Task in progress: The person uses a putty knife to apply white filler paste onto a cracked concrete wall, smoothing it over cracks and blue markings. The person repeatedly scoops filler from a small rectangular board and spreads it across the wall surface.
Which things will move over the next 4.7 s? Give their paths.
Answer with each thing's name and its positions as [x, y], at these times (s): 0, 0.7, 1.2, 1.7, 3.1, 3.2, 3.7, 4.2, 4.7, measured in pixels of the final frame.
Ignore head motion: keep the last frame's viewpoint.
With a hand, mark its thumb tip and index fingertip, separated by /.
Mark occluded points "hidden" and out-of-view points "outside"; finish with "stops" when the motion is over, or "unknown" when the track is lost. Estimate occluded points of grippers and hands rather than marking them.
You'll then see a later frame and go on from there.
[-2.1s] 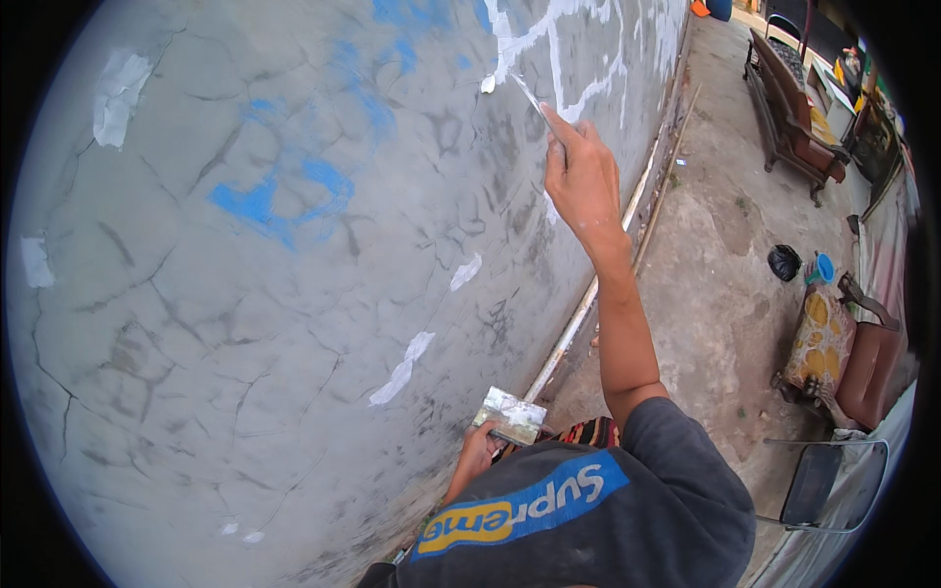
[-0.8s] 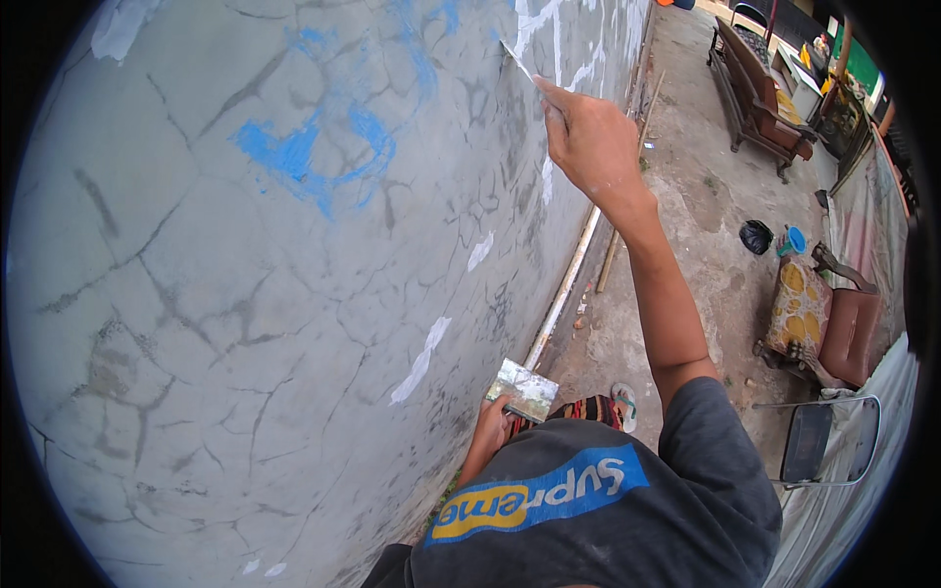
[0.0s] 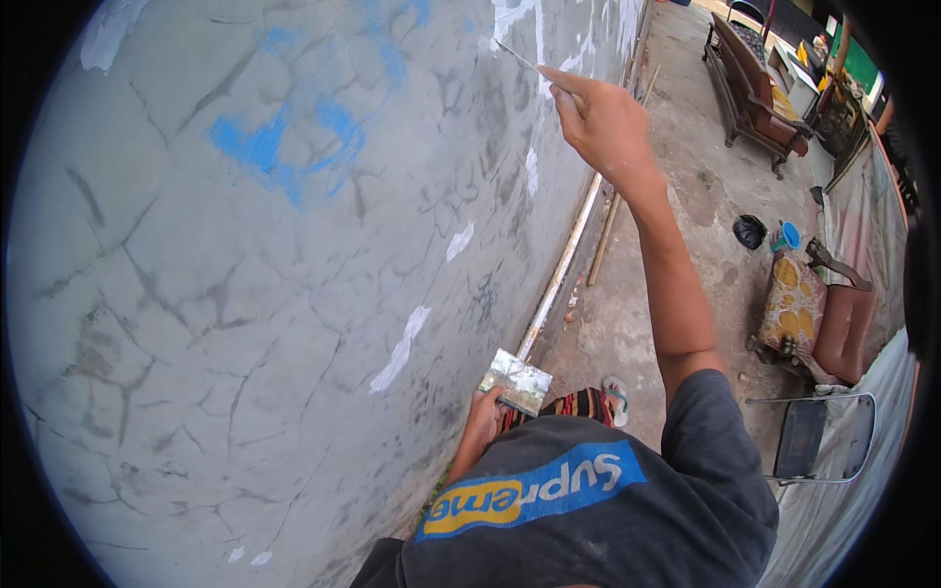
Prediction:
narrow putty knife with wooden handle: [538, 71] [504, 88] [518, 76] [519, 87] [474, 124] [490, 97] [444, 136] [418, 154] [417, 111]
right hand: [558, 93]/[542, 70] [519, 118]/[506, 88] [540, 98]/[522, 75] [538, 107]/[526, 81] [492, 146]/[480, 120] [505, 124]/[494, 96] [468, 161]/[458, 129] [427, 191]/[419, 149] [466, 124]/[423, 111]

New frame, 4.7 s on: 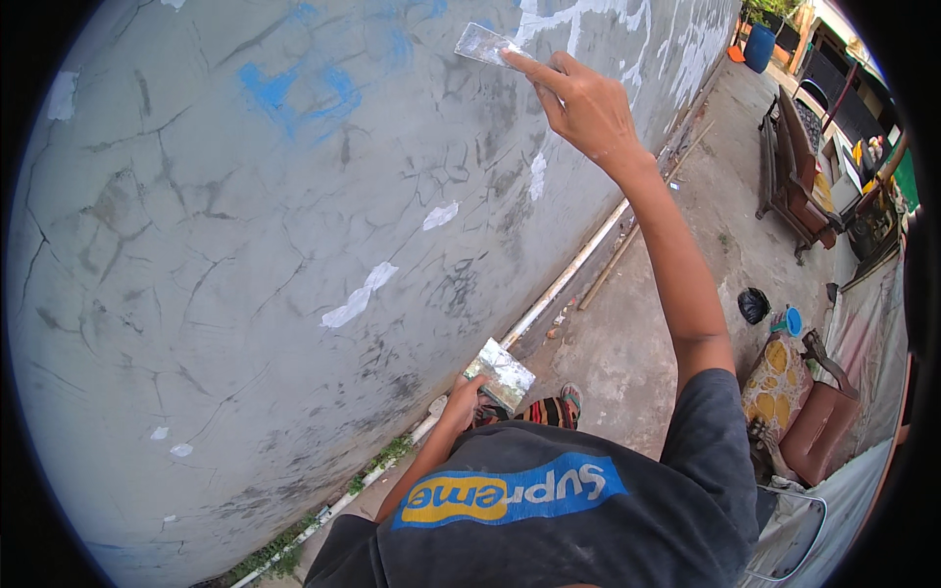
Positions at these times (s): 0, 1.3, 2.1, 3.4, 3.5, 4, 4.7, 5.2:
narrow putty knife with wooden handle: [500, 51] [512, 81] [496, 88] [485, 130] [485, 108] [480, 130] [470, 111] [480, 125]
right hand: [544, 84]/[507, 52] [547, 113]/[518, 83] [532, 130]/[502, 91] [508, 158]/[485, 120] [511, 147]/[489, 106] [507, 168]/[485, 129] [502, 155]/[479, 113] [497, 171]/[484, 126]

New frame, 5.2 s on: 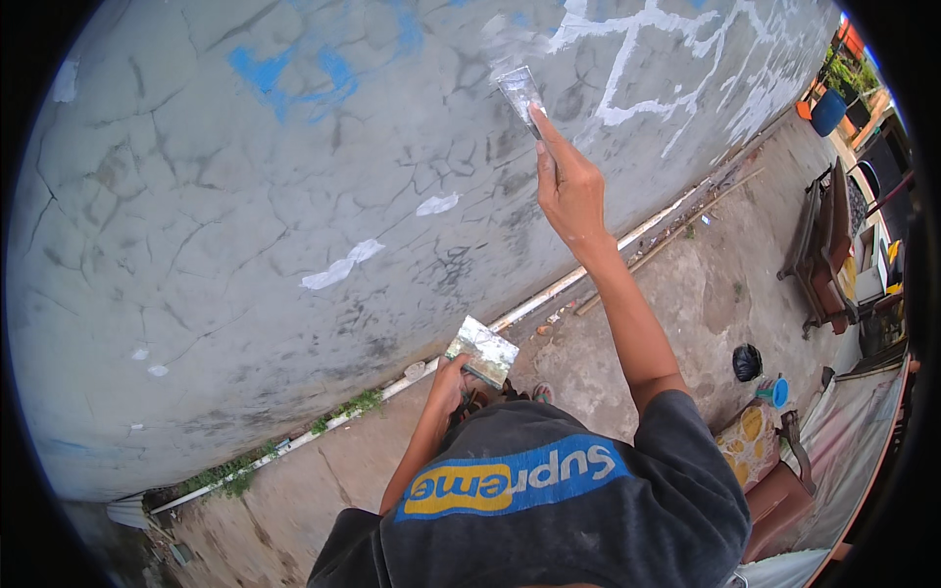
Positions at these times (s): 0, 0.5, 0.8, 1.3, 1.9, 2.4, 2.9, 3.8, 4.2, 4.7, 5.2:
narrow putty knife with wooden handle: [529, 107] [530, 132] [516, 137] [508, 137] [489, 161] [516, 159] [512, 152] [528, 353] [566, 345] [575, 357] [576, 324]
rectangular metal filler board: [482, 351] [480, 352] [483, 351] [481, 354] [484, 352] [479, 354] [483, 352] [476, 358] [482, 369] [485, 372] [499, 364]
left hand: [466, 354]/[466, 344] [465, 355]/[465, 344] [467, 355]/[467, 345] [466, 357]/[468, 348] [470, 354]/[471, 345] [464, 358]/[464, 349] [469, 355]/[469, 346] [458, 344]/[466, 331] [466, 357]/[475, 338] [466, 357]/[475, 337] [481, 343]/[476, 321]
right hand: [535, 156]/[533, 110] [537, 173]/[534, 129] [526, 177]/[521, 135] [505, 177]/[513, 132] [483, 205]/[497, 154] [522, 197]/[518, 158] [523, 202]/[517, 156] [555, 366]/[533, 351] [574, 336]/[561, 354] [586, 353]/[572, 361] [594, 335]/[584, 327]

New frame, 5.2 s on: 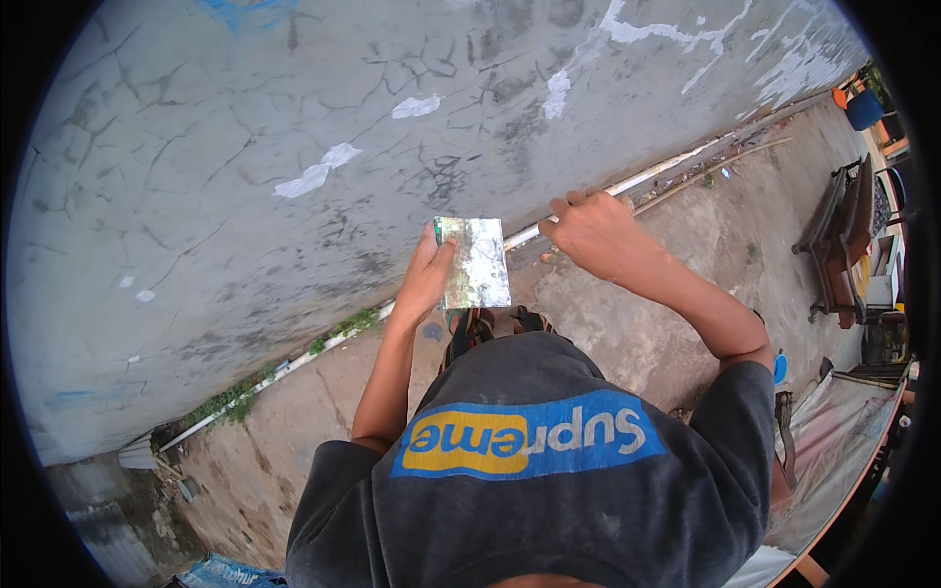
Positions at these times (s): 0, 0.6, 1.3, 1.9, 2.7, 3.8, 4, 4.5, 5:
narrow putty knife with wooden handle: [553, 225] [537, 250] [527, 248] [562, 216] [531, 150] [492, 100] [490, 99] [506, 104] [508, 97]
rectangular metal filler board: [472, 263] [484, 261] [492, 271] [456, 271] [434, 283] [410, 263] stops
left hand: [453, 238]/[452, 218] [462, 241]/[465, 226] [472, 247]/[478, 233] [434, 252]/[430, 242] [410, 296]/[421, 280] [385, 270]/[398, 260] [385, 272]/[398, 262] [398, 266]/[412, 258] [392, 269]/[405, 261]
right hand: [572, 239]/[562, 230] [555, 268]/[559, 266] [546, 255]/[551, 254] [576, 220]/[564, 219] [533, 156]/[536, 127] [482, 142]/[497, 105] [483, 146]/[496, 105] [498, 147]/[513, 111] [506, 135]/[515, 98]

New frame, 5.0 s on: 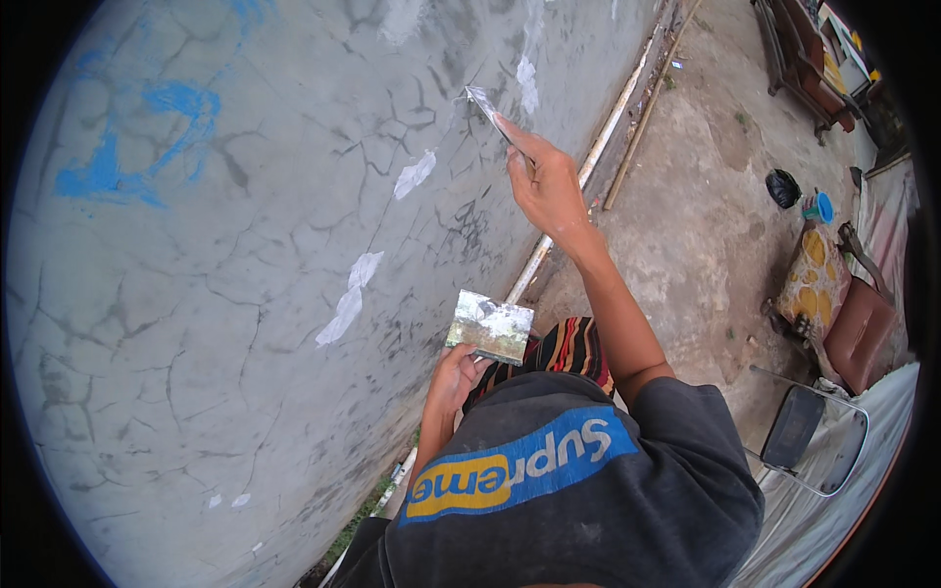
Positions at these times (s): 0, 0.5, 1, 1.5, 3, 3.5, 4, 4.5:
narrow putty knife with wooden handle: [493, 116] [461, 158] [471, 167] [478, 183] [477, 151] [489, 139] [499, 137] [506, 141]
right hand: [514, 156]/[501, 114] [485, 193]/[469, 160] [509, 205]/[481, 172] [514, 218]/[485, 185] [511, 185]/[485, 156] [523, 165]/[498, 143] [536, 157]/[504, 138] [544, 166]/[507, 139]

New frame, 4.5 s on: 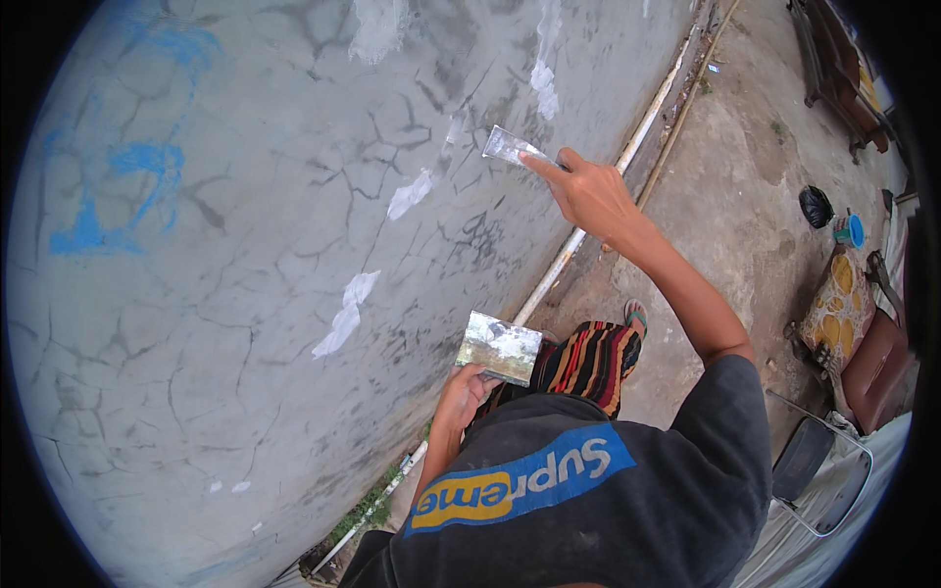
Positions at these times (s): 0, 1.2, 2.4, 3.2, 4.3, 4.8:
narrow putty knife with wooden handle: [520, 153] [488, 119] [521, 136] [521, 81] [512, 98] [514, 88]
right hand: [561, 181]/[520, 151] [532, 156]/[494, 121] [550, 165]/[526, 136] [553, 121]/[528, 82] [534, 133]/[517, 102] [549, 124]/[526, 92]

